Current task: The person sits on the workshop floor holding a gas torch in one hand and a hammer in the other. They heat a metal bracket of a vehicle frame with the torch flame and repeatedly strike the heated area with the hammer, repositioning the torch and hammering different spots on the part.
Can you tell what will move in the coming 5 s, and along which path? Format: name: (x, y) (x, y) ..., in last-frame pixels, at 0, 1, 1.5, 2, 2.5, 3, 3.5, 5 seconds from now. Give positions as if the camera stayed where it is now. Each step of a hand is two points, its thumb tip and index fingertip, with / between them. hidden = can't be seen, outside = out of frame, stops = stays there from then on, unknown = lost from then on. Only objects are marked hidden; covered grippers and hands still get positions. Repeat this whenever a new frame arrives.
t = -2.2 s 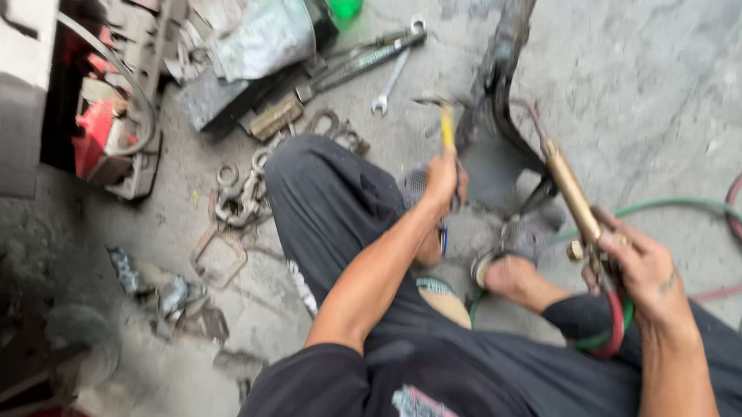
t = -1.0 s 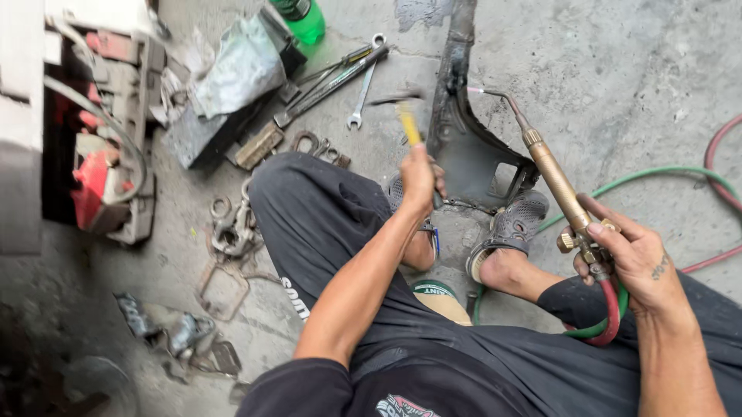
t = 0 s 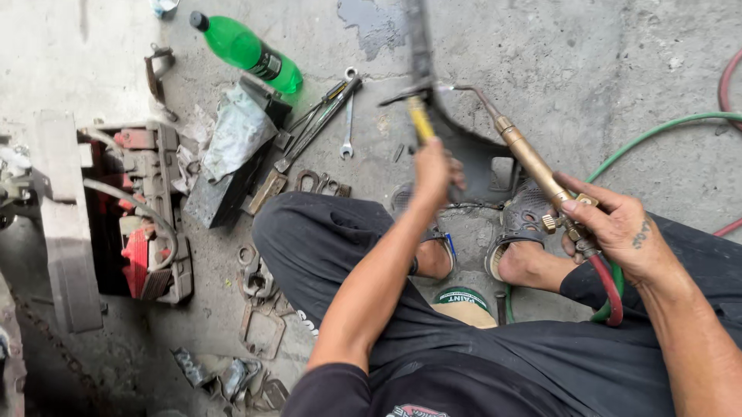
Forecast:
yellow-handled hammer: (424, 127) (394, 127) (365, 122) (364, 129) (429, 139) (420, 120) (412, 104) (384, 143)
brass gas torch with hoses: (532, 166) (529, 158) (530, 152) (534, 154) (532, 153) (533, 153) (523, 140) (529, 150)
left hand: (418, 135)/(432, 153) (396, 129)/(412, 148) (379, 125)/(398, 141) (384, 126)/(404, 140) (422, 137)/(432, 157) (418, 130)/(410, 136) (420, 114)/(409, 119) (383, 144)/(405, 152)
right hand: (567, 205)/(556, 181) (567, 190)/(557, 166) (564, 187)/(557, 165) (568, 189)/(561, 165) (565, 185)/(560, 162) (563, 190)/(556, 168) (553, 186)/(549, 159) (555, 198)/(553, 169)

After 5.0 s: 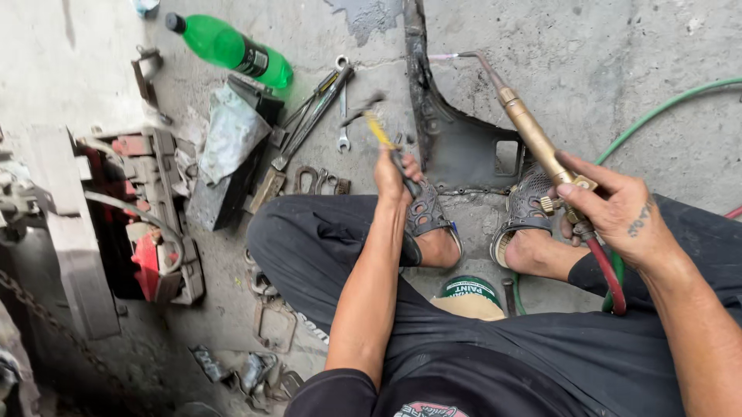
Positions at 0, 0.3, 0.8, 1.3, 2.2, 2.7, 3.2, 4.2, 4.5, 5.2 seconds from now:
yellow-handled hammer: (381, 136) (425, 140) (418, 146) (400, 164) (399, 157) (440, 134) (426, 130) (338, 133) (322, 123) (327, 121)
brass gas torch with hoses: (534, 139) (543, 138) (541, 157) (546, 154) (537, 158) (551, 157) (536, 157) (532, 158) (529, 156) (526, 152)
left hand: (381, 137)/(404, 143) (429, 145)/(444, 160) (419, 144)/(441, 154) (409, 160)/(437, 165) (417, 148)/(443, 152) (428, 145)/(449, 158) (430, 136)/(447, 153) (346, 149)/(349, 164) (332, 129)/(339, 146) (333, 128)/(344, 145)
right hand: (564, 190)/(562, 158) (576, 178)/(572, 148) (581, 191)/(575, 164) (583, 188)/(576, 163) (583, 189)/(572, 165) (602, 191)/(586, 165) (576, 198)/(563, 171) (566, 196)/(552, 170) stops

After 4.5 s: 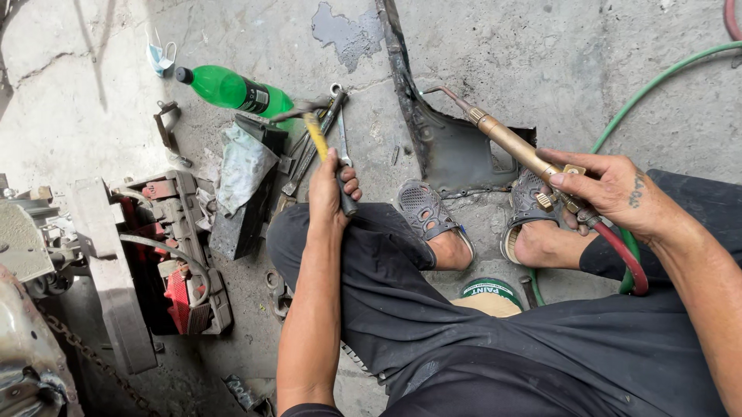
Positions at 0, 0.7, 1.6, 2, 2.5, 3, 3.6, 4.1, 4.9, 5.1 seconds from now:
yellow-handled hammer: (320, 144) (325, 141) (334, 136) (335, 136) (336, 138) (340, 136) (339, 132) (343, 128) stops
left hand: (330, 148)/(339, 163) (332, 147)/(344, 162) (341, 145)/(351, 158) (342, 144)/(353, 157) (343, 145)/(355, 156) (343, 143)/(359, 152) (343, 143)/(359, 149) (348, 138)/(363, 144) (357, 139)/(369, 146) (355, 139)/(368, 146)
right hand: (554, 177)/(540, 154) (554, 176)/(540, 153) (550, 171)/(537, 147) (547, 170)/(534, 146) (548, 167)/(534, 147) (556, 169)/(541, 148) (545, 163)/(534, 142) (564, 165)/(552, 140) (568, 164)/(557, 139) (563, 162)/(553, 138)

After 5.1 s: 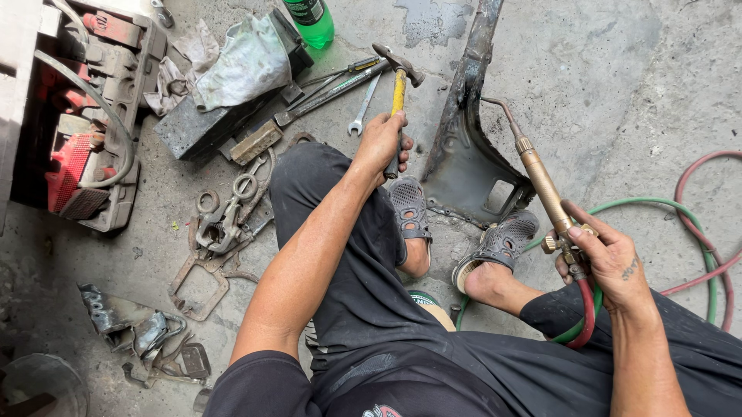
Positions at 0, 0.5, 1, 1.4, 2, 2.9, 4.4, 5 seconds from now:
yellow-handled hammer: (399, 98) (398, 98) (399, 97) (401, 98) (401, 99) (425, 130) (452, 128) (416, 128)
left hand: (401, 113)/(406, 125) (401, 113)/(406, 125) (402, 113)/(406, 123) (403, 112)/(407, 124) (404, 111)/(410, 121) (430, 144)/(435, 149) (452, 145)/(460, 159) (414, 137)/(427, 151)
right hand: (571, 229)/(565, 206) (567, 226)/(560, 203) (566, 225)/(560, 202) (567, 224)/(561, 200) (567, 219)/(562, 194) (562, 217)/(557, 192) (582, 231)/(575, 212) (575, 238)/(568, 216)

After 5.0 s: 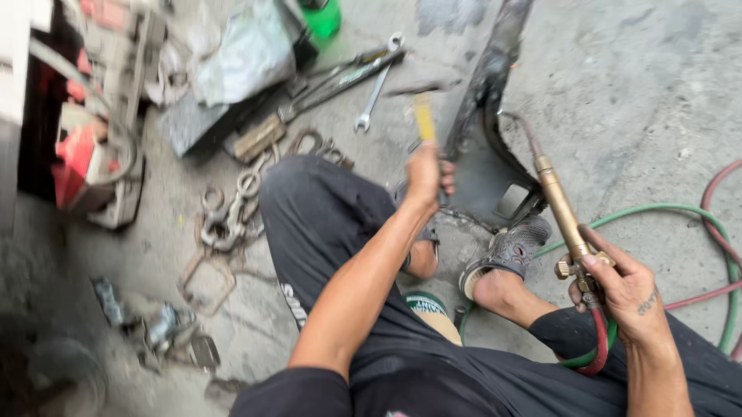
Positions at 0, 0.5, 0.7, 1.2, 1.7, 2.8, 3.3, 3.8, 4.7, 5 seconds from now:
yellow-handled hammer: (425, 126) (375, 140) (471, 159) (444, 163) (405, 148) (439, 132) (432, 146) (435, 135) (450, 124) (466, 136)
brass gas torch with hoses: (561, 210) (556, 217) (559, 219) (565, 225) (561, 222) (571, 203) (557, 204) (550, 201) (553, 195) (561, 198)
left hand: (423, 136)/(436, 150) (407, 138)/(428, 152) (465, 163)/(480, 186) (452, 168)/(461, 192) (412, 150)/(420, 166) (423, 140)/(428, 160) (424, 159)/(424, 181) (430, 140)/(435, 162) (453, 140)/(456, 162) (460, 140)/(465, 163)
right hand: (589, 255)/(583, 228) (578, 261)/(571, 235) (578, 270)/(572, 244) (580, 264)/(578, 239) (564, 268)/(564, 240) (563, 250)/(560, 221) (557, 251)/(558, 221) (571, 251)/(567, 225) (578, 245)/(577, 219) (584, 245)/(583, 221)

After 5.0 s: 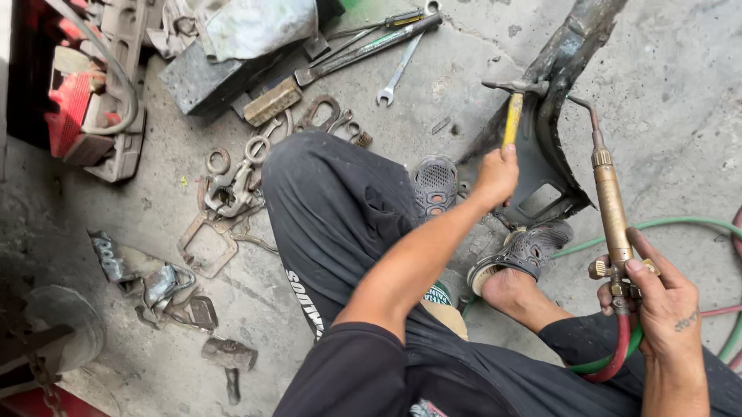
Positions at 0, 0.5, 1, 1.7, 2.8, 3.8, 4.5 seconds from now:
yellow-handled hammer: (511, 126) (504, 118) (502, 137) (486, 100) (503, 136) (509, 68) (496, 126)
left hand: (504, 131)/(505, 156) (505, 126)/(500, 147) (497, 156)/(484, 153) (485, 131)/(473, 139) (499, 151)/(484, 153) (504, 100)/(490, 108) (495, 143)/(478, 149)
right hand: (631, 262)/(630, 234) (632, 262)/(630, 236) (619, 266)/(621, 237) (624, 273)/(629, 242) (629, 271)/(632, 239) (620, 263)/(623, 231) (606, 270)/(616, 236)

